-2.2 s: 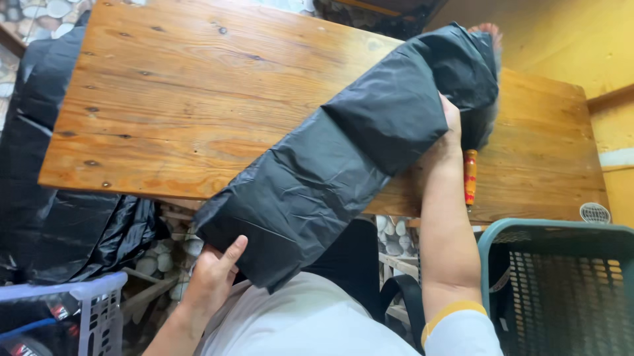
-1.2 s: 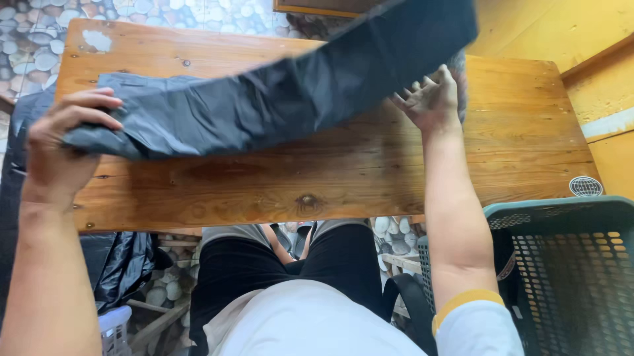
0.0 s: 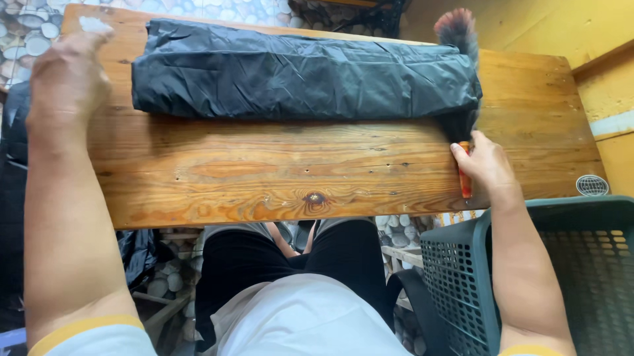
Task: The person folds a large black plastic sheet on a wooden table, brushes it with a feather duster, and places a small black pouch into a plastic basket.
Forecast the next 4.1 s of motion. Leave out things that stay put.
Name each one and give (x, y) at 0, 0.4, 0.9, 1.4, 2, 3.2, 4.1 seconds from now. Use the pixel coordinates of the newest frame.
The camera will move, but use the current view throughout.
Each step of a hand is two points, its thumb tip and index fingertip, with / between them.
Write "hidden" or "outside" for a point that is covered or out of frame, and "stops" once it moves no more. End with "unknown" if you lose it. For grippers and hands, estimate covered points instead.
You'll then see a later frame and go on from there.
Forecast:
black plastic sheet: (307, 75) (308, 77) (312, 79) (305, 103) (310, 103) (296, 107) (311, 105)
feather duster with orange handle: (460, 117) (496, 94) (546, 79) (405, 102) (287, 153) (453, 127) (273, 151)
left hand: (100, 79)/(129, 40) (288, 96)/(272, 46) (292, 90)/(294, 92) (293, 190)/(287, 177) (233, 177)/(211, 152) (217, 170)/(201, 153) (173, 163)/(156, 142)
right hand: (450, 146)/(468, 143) (492, 129)/(494, 130) (505, 147)/(512, 140) (413, 199)/(413, 172) (337, 245)/(332, 218) (413, 219)/(416, 210) (321, 276)/(318, 244)

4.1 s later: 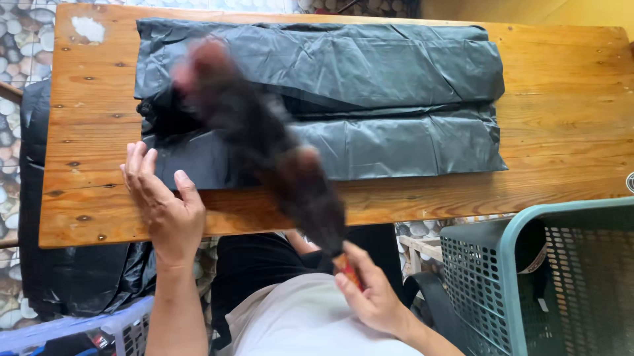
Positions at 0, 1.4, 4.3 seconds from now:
feather duster with orange handle: (277, 163) (569, 127) (530, 186)
left hand: (175, 173)/(156, 152) (321, 124)/(329, 85) unknown
right hand: (333, 286)/(330, 252) (491, 191)/(507, 177) (465, 230)/(466, 222)

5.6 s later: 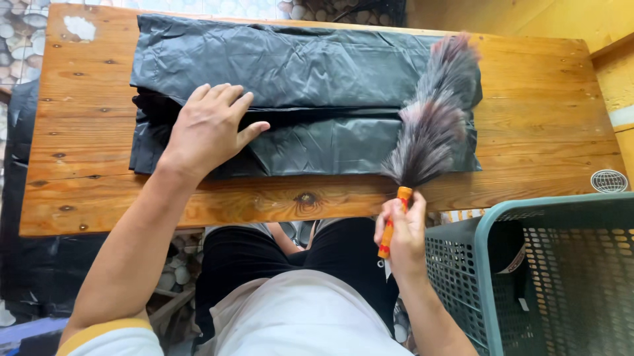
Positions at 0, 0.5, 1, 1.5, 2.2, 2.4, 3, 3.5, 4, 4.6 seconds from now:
feather duster with orange handle: (431, 133) (405, 124) (375, 105) (473, 95) (483, 96) (502, 104) (444, 105) (280, 145) (490, 136) (360, 119)
left hand: (265, 124)/(255, 95) (190, 103)/(180, 104) (196, 69)/(178, 72) (269, 56)/(259, 36) (272, 34)/(266, 24) (277, 69)/(278, 73) (277, 186)/(276, 161) (197, 182)/(169, 148) (195, 183)/(171, 149) (186, 182)/(170, 149)
right hand: (393, 207)/(398, 188) (374, 201)/(378, 183) (366, 203)/(371, 174) (424, 164)/(437, 149) (425, 166)/(439, 150) (433, 169)/(450, 154) (416, 198)/(438, 175) (312, 229)/(318, 201) (428, 188)/(442, 173) (323, 207)/(336, 177)

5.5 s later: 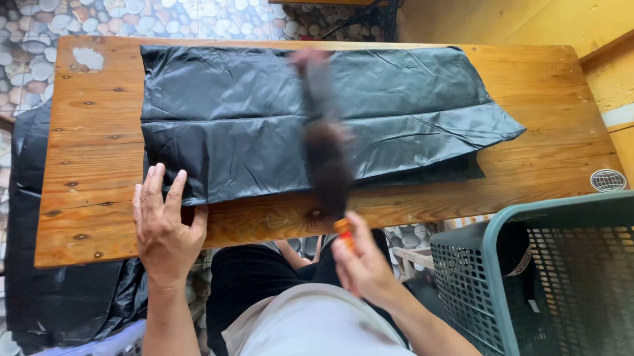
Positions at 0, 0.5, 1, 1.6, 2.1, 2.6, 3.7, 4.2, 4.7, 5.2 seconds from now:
black plastic sheet: (297, 119) (323, 119) (312, 121) (321, 126) (346, 112) (310, 120) (297, 124) (297, 124) (303, 119) (315, 119)
feather duster with orange handle: (327, 153) (294, 151) (496, 140) (522, 125) (324, 145) (364, 142) (337, 131) (215, 174) (475, 134) (485, 135)
left hand: (197, 203)/(183, 174) (197, 204)/(183, 174) (196, 201)/(189, 174) (147, 65)/(87, 14) (204, 100)/(191, 90) (189, 107)/(179, 103) (123, 82)/(130, 98) (104, 78)/(112, 94) (169, 95)/(158, 97) (207, 116)/(196, 105)
right hand: (361, 236)/(365, 214) (322, 237)/(324, 204) (443, 200)/(451, 183) (456, 211)/(468, 194) (372, 232)/(376, 198) (373, 227)/(386, 201) (330, 228)/(343, 193) (286, 254)/(283, 216) (421, 204)/(437, 186) (430, 201)/(445, 183)

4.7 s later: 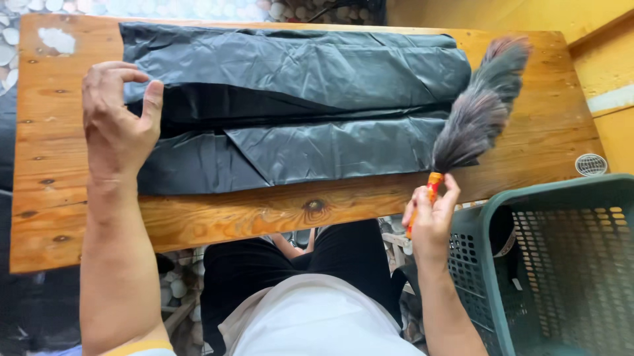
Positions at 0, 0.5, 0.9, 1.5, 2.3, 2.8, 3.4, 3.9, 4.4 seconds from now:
black plastic sheet: (302, 107) (314, 106) (338, 104) (313, 107) (326, 107) (331, 109) (323, 104) (284, 95) (292, 91)
feather duster with orange handle: (474, 121) (483, 121) (302, 142) (477, 98) (467, 96) (384, 127) (529, 123) (464, 113) (458, 122)
left hand: (155, 80)/(143, 83) (198, 104)/(185, 91) (207, 106)/(193, 94) (302, 64)/(296, 39) (312, 60)/(308, 32) (283, 141)/(281, 103) (288, 161)/(288, 158) (256, 84)/(242, 81) (213, 67)/(188, 59)
right hand: (419, 191)/(434, 173) (428, 188)/(442, 170) (361, 232)/(357, 196) (428, 179)/(445, 158) (427, 176)/(442, 154) (404, 211)/(403, 185) (483, 202)/(494, 182) (438, 217)/(454, 188) (438, 201)/(442, 182)

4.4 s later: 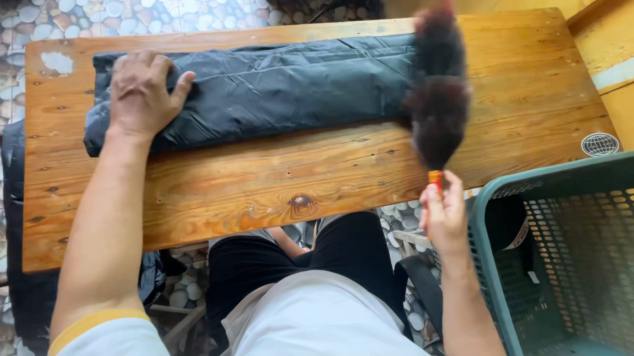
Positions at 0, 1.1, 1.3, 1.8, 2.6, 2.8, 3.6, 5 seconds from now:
black plastic sheet: (267, 91) (263, 91) (259, 94) (262, 91) (283, 92) (284, 99) (303, 97) (284, 103)
feather duster with orange handle: (438, 109) (398, 116) (404, 117) (410, 112) (485, 107) (428, 107) (279, 140) (518, 75)
left hand: (193, 75)/(170, 69) (278, 94)/(260, 32) (274, 96)/(253, 44) (269, 92)/(246, 43) (299, 109)/(299, 123) (294, 155)/(274, 133) (162, 168)/(122, 143) (154, 160)/(111, 138)
right hand: (423, 191)/(429, 171) (410, 203)/(415, 181) (415, 205)/(418, 183) (420, 203)/(422, 179) (450, 217)/(462, 188) (426, 202)/(432, 177) (297, 232)/(302, 201) (496, 120)/(509, 107)

